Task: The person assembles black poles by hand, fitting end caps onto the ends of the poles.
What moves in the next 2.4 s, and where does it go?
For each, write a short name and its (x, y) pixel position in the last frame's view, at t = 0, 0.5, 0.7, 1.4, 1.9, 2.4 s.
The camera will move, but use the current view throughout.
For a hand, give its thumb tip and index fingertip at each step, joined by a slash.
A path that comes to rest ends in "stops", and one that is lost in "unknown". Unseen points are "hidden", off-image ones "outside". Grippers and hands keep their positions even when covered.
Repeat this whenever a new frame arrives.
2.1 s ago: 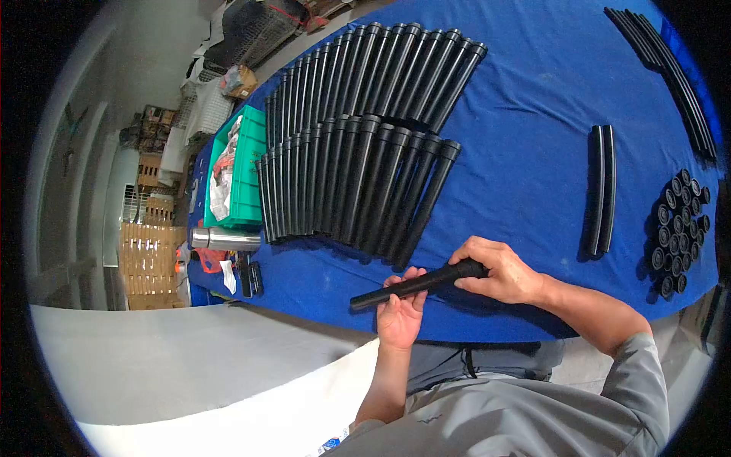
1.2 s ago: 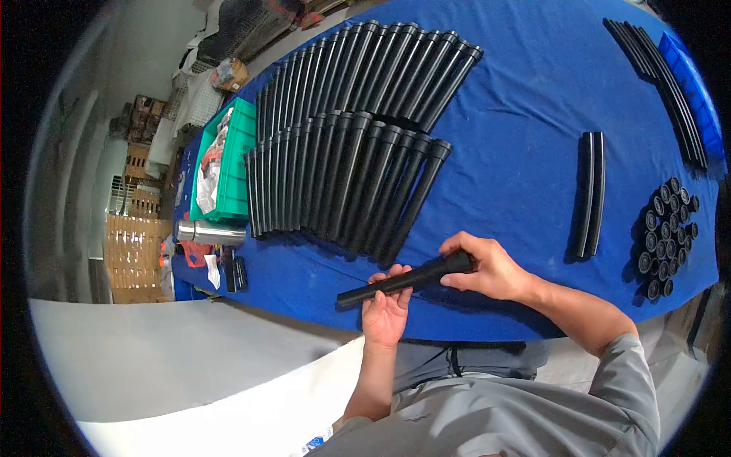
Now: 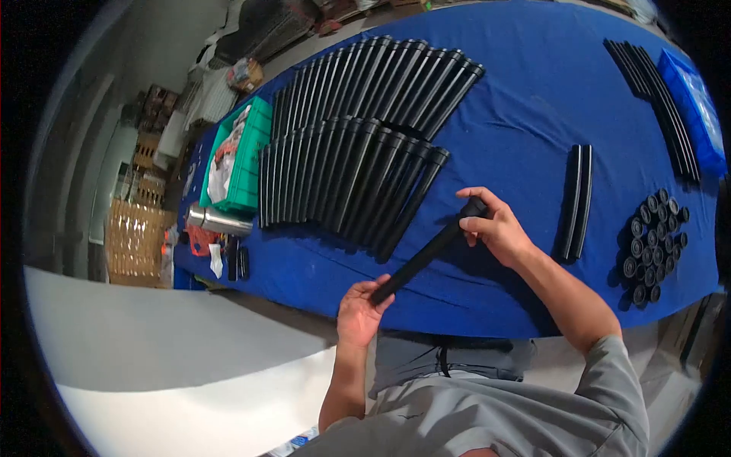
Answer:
black pole with end cap: (429, 251) (481, 202) (539, 108) (516, 92) (570, 110) (570, 110)
left hand: (358, 301)/(369, 281) (438, 238)/(431, 210) (457, 142)/(451, 118) (476, 111)/(473, 94) (496, 108)/(494, 89) (619, 236)/(651, 231)
right hand: (462, 223)/(457, 198) (465, 214)/(463, 185) (450, 240)/(439, 217) (450, 237)/(440, 226) (451, 252)/(447, 240) (449, 258)/(441, 239)

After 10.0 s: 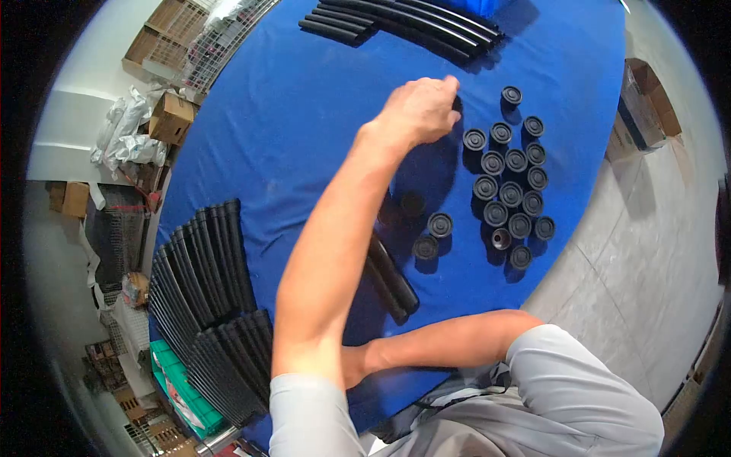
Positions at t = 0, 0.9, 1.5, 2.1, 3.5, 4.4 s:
black pole: (383, 283) (360, 266) (234, 376) (334, 411) hidden (326, 402)
black round end cap: (425, 248) (425, 248) (425, 248) (425, 248) (428, 260) (296, 305)
black round end cap: (455, 104) (431, 181) stops
left hand: (452, 116)/(450, 94) (359, 267)/(351, 258) (232, 370)/(218, 360) (324, 420)/(319, 410) (440, 270)/(412, 260) (283, 356)/(266, 345)
right hand: (318, 395)/(301, 389) (351, 406)/(350, 399) (330, 401)/(328, 392) (324, 399)/(318, 400) (328, 394)/(319, 389) (338, 393)/(317, 386)

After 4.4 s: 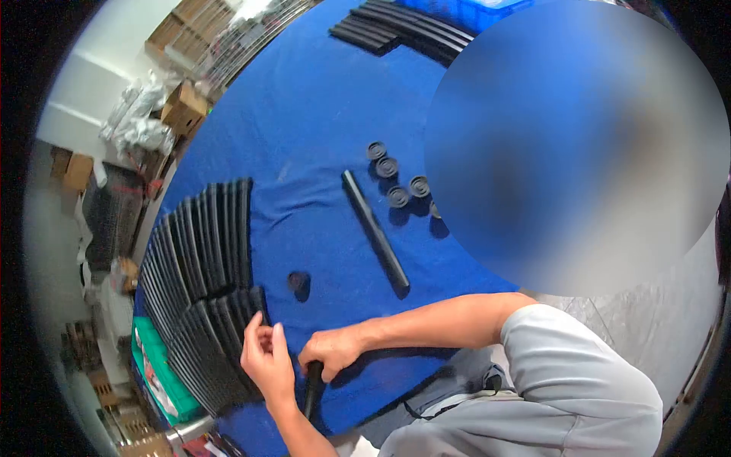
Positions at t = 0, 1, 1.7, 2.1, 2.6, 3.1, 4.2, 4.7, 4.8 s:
black pole: (313, 388) (320, 398) (318, 402) (284, 420) (305, 394) (306, 389) (291, 406) (307, 399) (305, 396)
left hand: (277, 328)/(262, 315) (325, 418)/(317, 400) (329, 420)/(314, 401) (286, 428)/(273, 412) (320, 410)/(326, 412) (316, 399)/(299, 388) (291, 417)/(281, 405) (302, 412)/(307, 390) (301, 408)/(301, 384)
right hand: (327, 377)/(306, 370) (334, 396)/(311, 400) (330, 392)/(312, 401) (328, 400)/(296, 386) (325, 388)/(300, 392) (318, 390)/(293, 386) (333, 400)/(294, 387) (323, 393)/(303, 390) (323, 393)/(304, 386)

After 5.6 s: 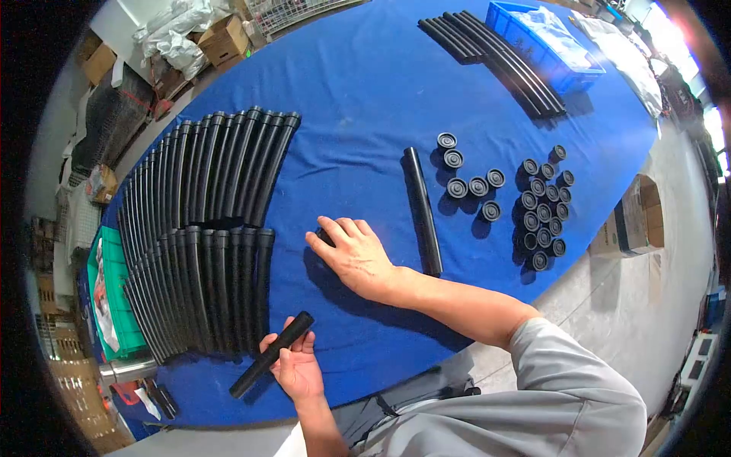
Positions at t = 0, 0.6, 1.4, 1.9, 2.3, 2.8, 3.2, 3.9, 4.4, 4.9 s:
black pole: (272, 354) (268, 352) (264, 359) (267, 356) (276, 344) (278, 347) (280, 346) stops
black round end cap: (326, 236) (310, 303) (310, 317) (310, 313) (323, 301) (321, 304) (323, 305) (322, 303) (316, 310) (318, 308)
right hand: (328, 256)/(313, 233) (312, 316)/(298, 300) (311, 328)/(294, 313) (310, 333)/(295, 315) (313, 321)/(304, 307) (309, 326)/(301, 311) (311, 328)/(305, 315) (313, 329)/(305, 311) (311, 328)/(308, 313) (318, 329)/(306, 312)

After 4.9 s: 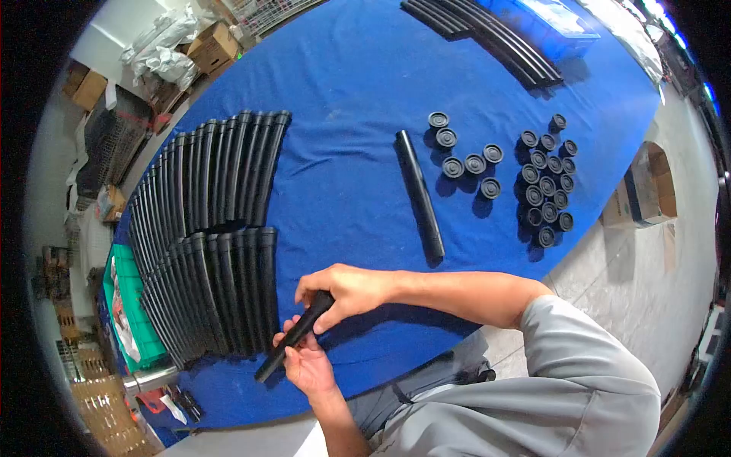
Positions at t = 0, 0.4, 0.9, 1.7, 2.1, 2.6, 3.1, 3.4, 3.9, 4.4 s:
right hand: (322, 321)/(310, 305) (320, 320)/(309, 305) (318, 322)/(309, 307) (321, 327)/(309, 309) (314, 321)/(311, 310) (311, 316)/(302, 303) (312, 313)/(307, 300) (314, 313)/(306, 299) (312, 311)/(309, 300) (309, 308)/(307, 296)

